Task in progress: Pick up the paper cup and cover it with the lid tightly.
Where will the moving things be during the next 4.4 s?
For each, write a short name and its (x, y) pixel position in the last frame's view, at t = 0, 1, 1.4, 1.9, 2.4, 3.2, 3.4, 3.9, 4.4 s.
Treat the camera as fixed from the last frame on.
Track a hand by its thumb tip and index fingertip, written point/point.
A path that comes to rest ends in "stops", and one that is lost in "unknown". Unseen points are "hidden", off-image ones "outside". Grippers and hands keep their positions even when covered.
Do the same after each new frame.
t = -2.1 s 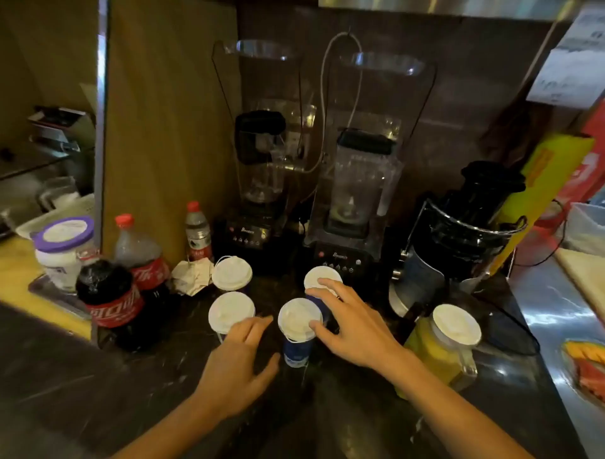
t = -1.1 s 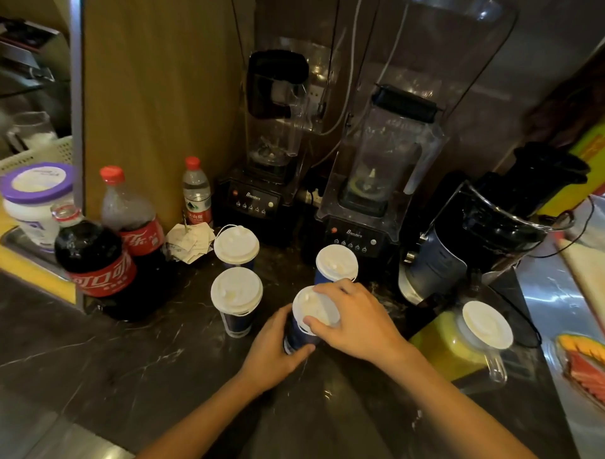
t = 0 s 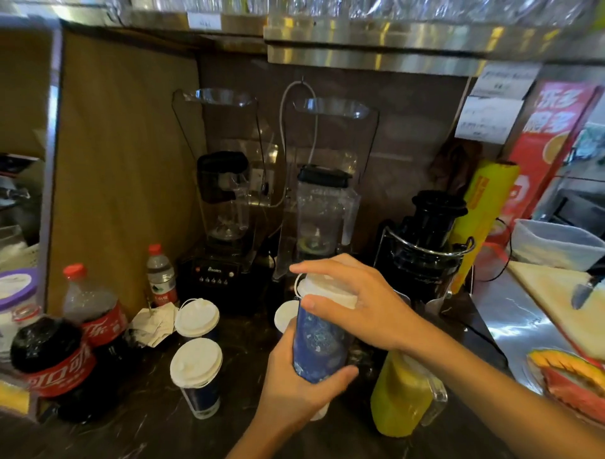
blue paper cup with white lid: (321, 339) (339, 279) (341, 283) (348, 241) (344, 233) (342, 234) (337, 223) (338, 226) (334, 234)
left hand: (355, 367)/(321, 305) (362, 310)/(346, 257) (363, 316)/(371, 288) (365, 273)/(358, 253) (363, 263)/(354, 232) (361, 269)/(373, 246) (360, 251)/(349, 204) (362, 257)/(351, 215) (357, 265)/(354, 229)
right hand: (304, 298)/(291, 265) (353, 201)/(330, 196) (360, 195)/(332, 194) (364, 143)/(340, 166) (353, 150)/(331, 158) (364, 131)/(329, 140) (351, 142)/(330, 150) (337, 139)/(327, 150) (329, 172)/(326, 157)

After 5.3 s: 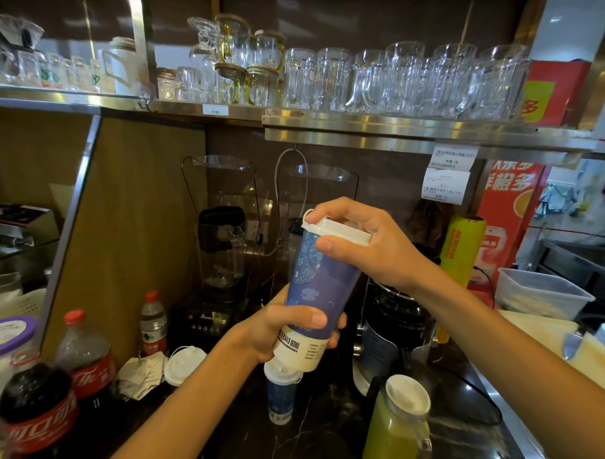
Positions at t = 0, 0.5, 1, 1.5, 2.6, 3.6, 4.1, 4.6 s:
blue paper cup with white lid: (320, 293) (312, 302) (323, 334) (329, 311) (313, 279) (327, 287) (323, 288) (316, 281)
left hand: (338, 318)/(351, 299) (331, 322)/(322, 288) (343, 355)/(322, 305) (325, 331)/(318, 301) (318, 298)/(305, 273) (332, 292)/(323, 264) (334, 300)/(333, 276) (330, 295)/(308, 257)
right hand: (318, 239)/(309, 219) (329, 262)/(318, 236) (332, 302)/(323, 272) (342, 267)/(333, 241) (333, 235)/(323, 211) (343, 233)/(331, 214) (343, 231)/(327, 212) (334, 229)/(325, 210)

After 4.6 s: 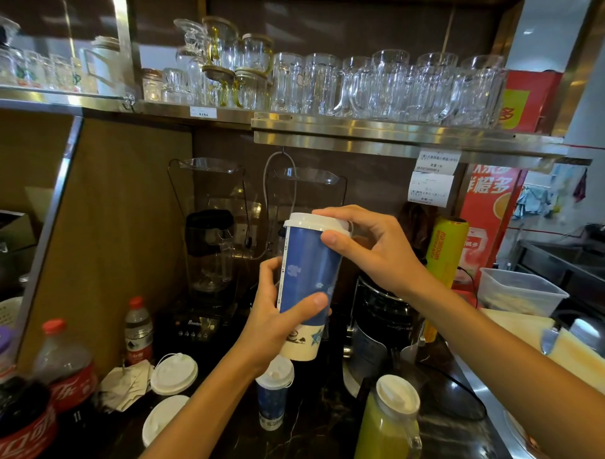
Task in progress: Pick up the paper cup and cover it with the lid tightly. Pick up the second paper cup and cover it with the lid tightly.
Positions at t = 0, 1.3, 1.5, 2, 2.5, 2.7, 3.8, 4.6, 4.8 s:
blue paper cup with white lid: (309, 285) (316, 309) (323, 334) (343, 457) outside outside outside stops
left hand: (322, 298)/(299, 260) (323, 305)/(317, 279) (323, 332)/(322, 299) outside/(339, 417) outside outside outside/(300, 457) outside/(137, 420) outside/(139, 426)
right hand: (325, 232)/(316, 213) (332, 261)/(323, 241) (338, 298)/(331, 270) outside/(352, 417) outside outside outside (216, 430)/(223, 400) (184, 416)/(195, 388)

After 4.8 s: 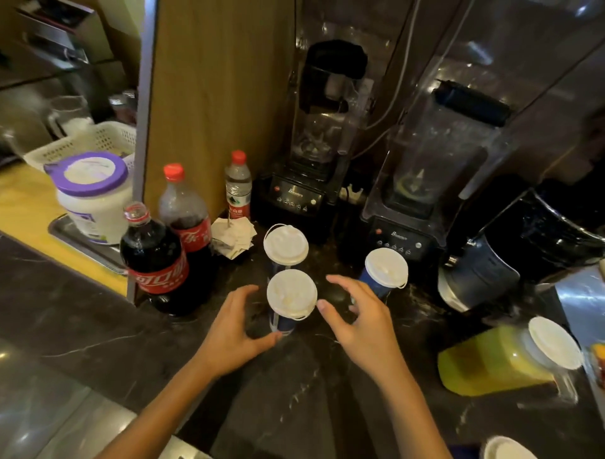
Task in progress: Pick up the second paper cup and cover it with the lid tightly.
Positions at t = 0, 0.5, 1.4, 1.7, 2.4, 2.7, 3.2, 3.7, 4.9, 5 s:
blue paper cup with white lid: (288, 304) (288, 301) (343, 309) (372, 311) (372, 261) (371, 245) (373, 252) (372, 247) (371, 238) (363, 243)
left hand: (283, 338)/(263, 288) (295, 326)/(289, 280) (364, 339)/(358, 260) (392, 350)/(389, 260) (387, 293)/(417, 250) (396, 286)/(403, 208) (389, 283)/(423, 237) (390, 283)/(415, 229) (393, 278)/(410, 207) (383, 279)/(416, 219)
right hand: (320, 302)/(327, 276) (273, 312)/(292, 274) (377, 280)/(387, 262) (390, 267)/(403, 230) (396, 175)/(388, 147) (381, 175)/(382, 144) (402, 167)/(392, 144) (399, 148)/(383, 148) (379, 136)/(369, 137) (373, 137)/(363, 133)

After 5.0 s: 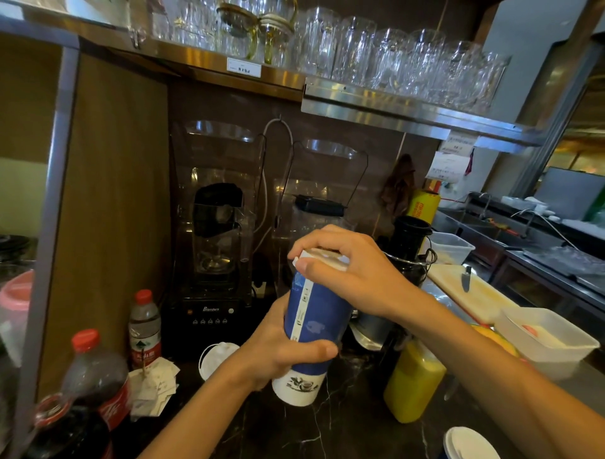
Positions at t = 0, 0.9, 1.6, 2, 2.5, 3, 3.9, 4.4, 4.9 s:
blue paper cup with white lid: (313, 325) (304, 319) (308, 326) (309, 305) (312, 311) (316, 271) (317, 276) stops
left hand: (337, 342)/(335, 295) (331, 345)/(324, 283) (331, 354)/(331, 293) (336, 329)/(311, 263) (334, 337)/(327, 281) (346, 291)/(305, 229) (334, 292)/(322, 241) (324, 291)/(333, 263) (340, 312)/(328, 274)
right hand: (299, 259)/(288, 257) (297, 268)/(288, 249) (314, 270)/(299, 260) (307, 252)/(297, 243) (317, 251)/(298, 240) (311, 208)/(302, 195) (313, 212)/(297, 180) (317, 214)/(304, 178) (310, 224)/(306, 191)

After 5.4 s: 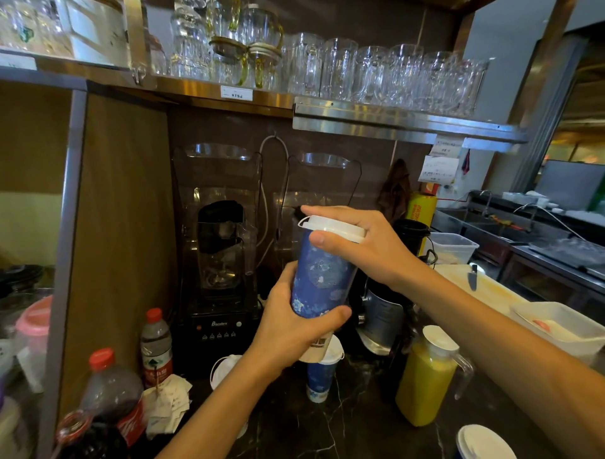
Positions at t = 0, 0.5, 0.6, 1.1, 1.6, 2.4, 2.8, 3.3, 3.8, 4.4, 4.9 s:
blue paper cup with white lid: (322, 286) (324, 288) (322, 290) (321, 277) (325, 274) (334, 283) (333, 293) (343, 294) (355, 305) (395, 396) outside
left hand: (350, 309)/(325, 261) (348, 302)/(327, 265) (341, 304)/(330, 270) (344, 285)/(324, 263) (351, 287)/(325, 260) (358, 299)/(342, 270) (349, 306)/(363, 286) (368, 307)/(356, 281) (382, 312)/(367, 278) (417, 419)/(409, 357) outside/(432, 431)
right hand: (314, 231)/(302, 208) (312, 231)/(300, 214) (312, 235)/(299, 219) (312, 222)/(304, 221) (315, 221)/(311, 221) (323, 222)/(316, 210) (324, 236)/(314, 220) (328, 240)/(320, 226) (342, 249)/(335, 227) (398, 369)/(388, 315) outside/(430, 424)

